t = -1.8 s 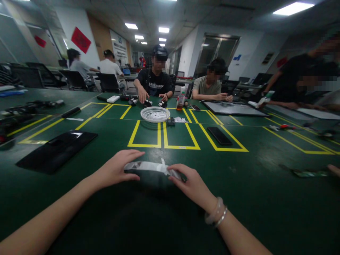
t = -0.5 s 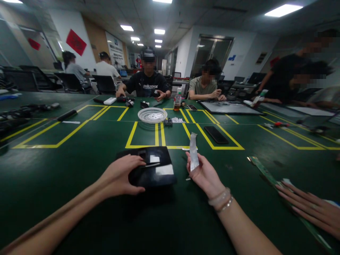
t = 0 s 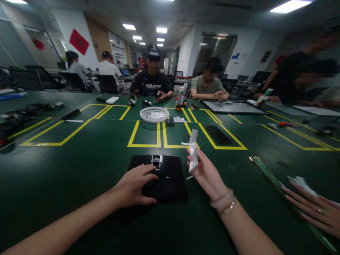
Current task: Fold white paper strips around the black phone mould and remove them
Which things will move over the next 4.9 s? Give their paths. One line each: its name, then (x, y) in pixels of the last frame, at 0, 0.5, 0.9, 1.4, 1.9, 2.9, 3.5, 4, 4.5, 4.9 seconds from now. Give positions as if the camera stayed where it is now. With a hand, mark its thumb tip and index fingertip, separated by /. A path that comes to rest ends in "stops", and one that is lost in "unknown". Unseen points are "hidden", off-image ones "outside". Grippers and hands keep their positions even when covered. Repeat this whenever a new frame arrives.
black rectangular plastic mould: (158, 178) (155, 175) (155, 175) (150, 173) (87, 143) (51, 154) (51, 154) (51, 154) (54, 153) (132, 150)
white flat ribbon strip: (193, 150) (139, 175) (142, 183) (137, 181) (85, 148) (118, 164) (140, 174) (158, 148) (189, 140) (195, 150)
left hand: (152, 202)/(158, 179) (154, 194)/(159, 190) (153, 198)/(157, 182) (149, 192)/(155, 163) (98, 147)/(90, 139) unknown
right hand: (195, 150)/(193, 147) (170, 182)/(160, 180) (167, 190)/(161, 185) (181, 163)/(177, 151) (183, 161)/(180, 152) (182, 165)/(179, 159) (165, 189)/(161, 179) (180, 162)/(178, 154) (194, 151)/(191, 149) (197, 150)/(193, 149)

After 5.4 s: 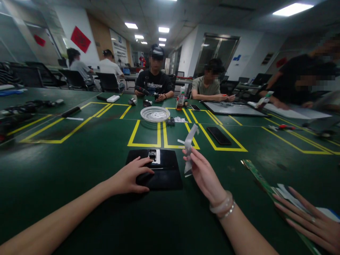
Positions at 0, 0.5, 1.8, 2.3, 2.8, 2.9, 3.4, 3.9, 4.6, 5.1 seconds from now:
black rectangular plastic mould: (154, 169) (153, 168) (59, 142) (48, 152) (49, 152) (49, 152) (49, 152) (49, 152) (104, 153) (139, 154)
white flat ribbon strip: (189, 145) (142, 176) (62, 145) (59, 151) (59, 157) (59, 156) (136, 162) (154, 153) (199, 151) (198, 150)
left hand: (146, 189)/(154, 174) (150, 190)/(154, 183) (78, 141)/(67, 143) (77, 150)/(63, 159) (71, 152)/(59, 156) (70, 151)/(60, 153) (129, 165)/(136, 158) (128, 157)/(126, 137) unknown
right hand: (191, 153)/(188, 146) (167, 183)/(158, 177) (179, 166)/(174, 156) unknown

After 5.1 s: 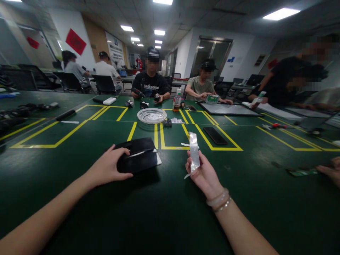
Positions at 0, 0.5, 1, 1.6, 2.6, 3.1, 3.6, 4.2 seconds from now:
black rectangular plastic mould: (135, 157) (149, 172) (148, 172) (148, 172) (67, 146) (46, 155) stops
white flat ribbon strip: (194, 150) (186, 145) (137, 182) (139, 183) (75, 150) (61, 153) (78, 164) (104, 182)
left hand: (131, 173)/(129, 155) (146, 195)/(146, 177) (147, 193)/(150, 186) (147, 196)/(151, 166) (86, 151)/(82, 145) (74, 151)/(63, 153) unknown
right hand: (197, 151)/(192, 149) (187, 154)/(185, 146) (165, 186)/(157, 181) (167, 181)/(159, 169) (175, 169)/(168, 160) (175, 170)/(168, 161) (174, 171)/(167, 163) (165, 185)/(159, 169)

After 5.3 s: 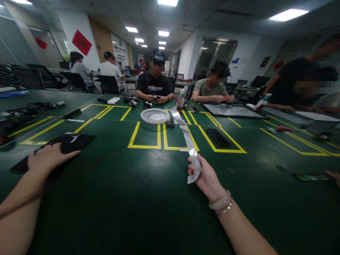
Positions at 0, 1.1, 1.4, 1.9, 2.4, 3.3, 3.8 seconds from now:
black rectangular plastic mould: (55, 152) (153, 175) (153, 175) (152, 175) (105, 138) (65, 151) (65, 151)
white flat ribbon strip: (188, 139) (148, 149) (143, 181) (143, 182) (99, 146) (76, 153) (77, 153)
left hand: (77, 150)/(61, 153) (150, 199)/(154, 189) (150, 193)/(152, 184) (148, 198)/(157, 171) (110, 150)/(104, 139) (85, 151)/(78, 151) (85, 151)/(80, 149)
right hand: (195, 153)/(192, 155) (173, 175)/(167, 169) (166, 190)/(161, 187) (172, 178)/(165, 170) (178, 169)/(172, 162) stops

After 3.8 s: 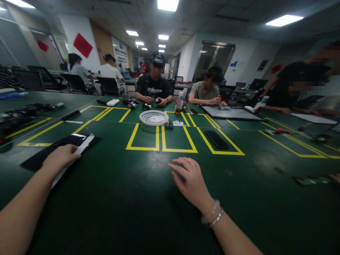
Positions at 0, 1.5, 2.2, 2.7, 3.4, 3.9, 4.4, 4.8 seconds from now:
black rectangular plastic mould: (63, 152) (63, 150) (127, 152) (150, 174) (149, 174) (149, 173) (98, 141) (55, 148)
white flat ribbon strip: (74, 154) (177, 134) (192, 148) (187, 136) (140, 181) (140, 181) (94, 150) (64, 150)
left hand: (83, 153)/(78, 150) (85, 152)/(78, 149) (125, 167)/(125, 150) (147, 196)/(154, 173) (146, 194)/(149, 185) (147, 196)/(153, 170) (109, 150)/(102, 143) (78, 146)/(63, 146)
right hand: (175, 172)/(168, 165) (188, 156)/(188, 149) (193, 153)/(191, 152) (185, 159)/(184, 150) (166, 187)/(159, 183) (167, 185)/(160, 178) (174, 176)/(166, 167) (173, 176)/(166, 168)

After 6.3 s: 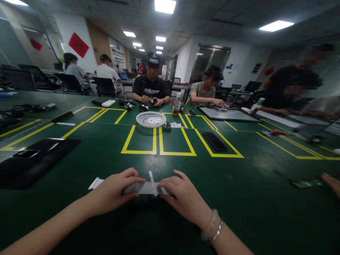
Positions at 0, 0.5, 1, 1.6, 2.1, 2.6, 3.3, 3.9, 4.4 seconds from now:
black rectangular plastic mould: (36, 161) (32, 161) (33, 160) (92, 147) (149, 185) (149, 182) (149, 182) (144, 182) (94, 146)
white flat ribbon strip: (138, 188) (172, 140) (197, 159) (194, 158) (192, 156) (178, 138) (134, 191) (131, 192) (87, 158)
left hand: (133, 191)/(145, 182) (75, 148)/(54, 147) (60, 155)/(38, 154) (99, 159)/(95, 142) (138, 211)/(149, 186) (145, 212)/(151, 186) (143, 203)/(147, 184) (140, 207)/(149, 175) (104, 159)/(101, 143)
right hand: (164, 196)/(157, 189) (191, 158)/(191, 152) (198, 160)/(194, 158) (195, 161)/(192, 157) (194, 159)/(193, 153) (178, 170)/(177, 159) (165, 193)/(157, 188) (173, 178)/(167, 173) (176, 175)/(170, 168)

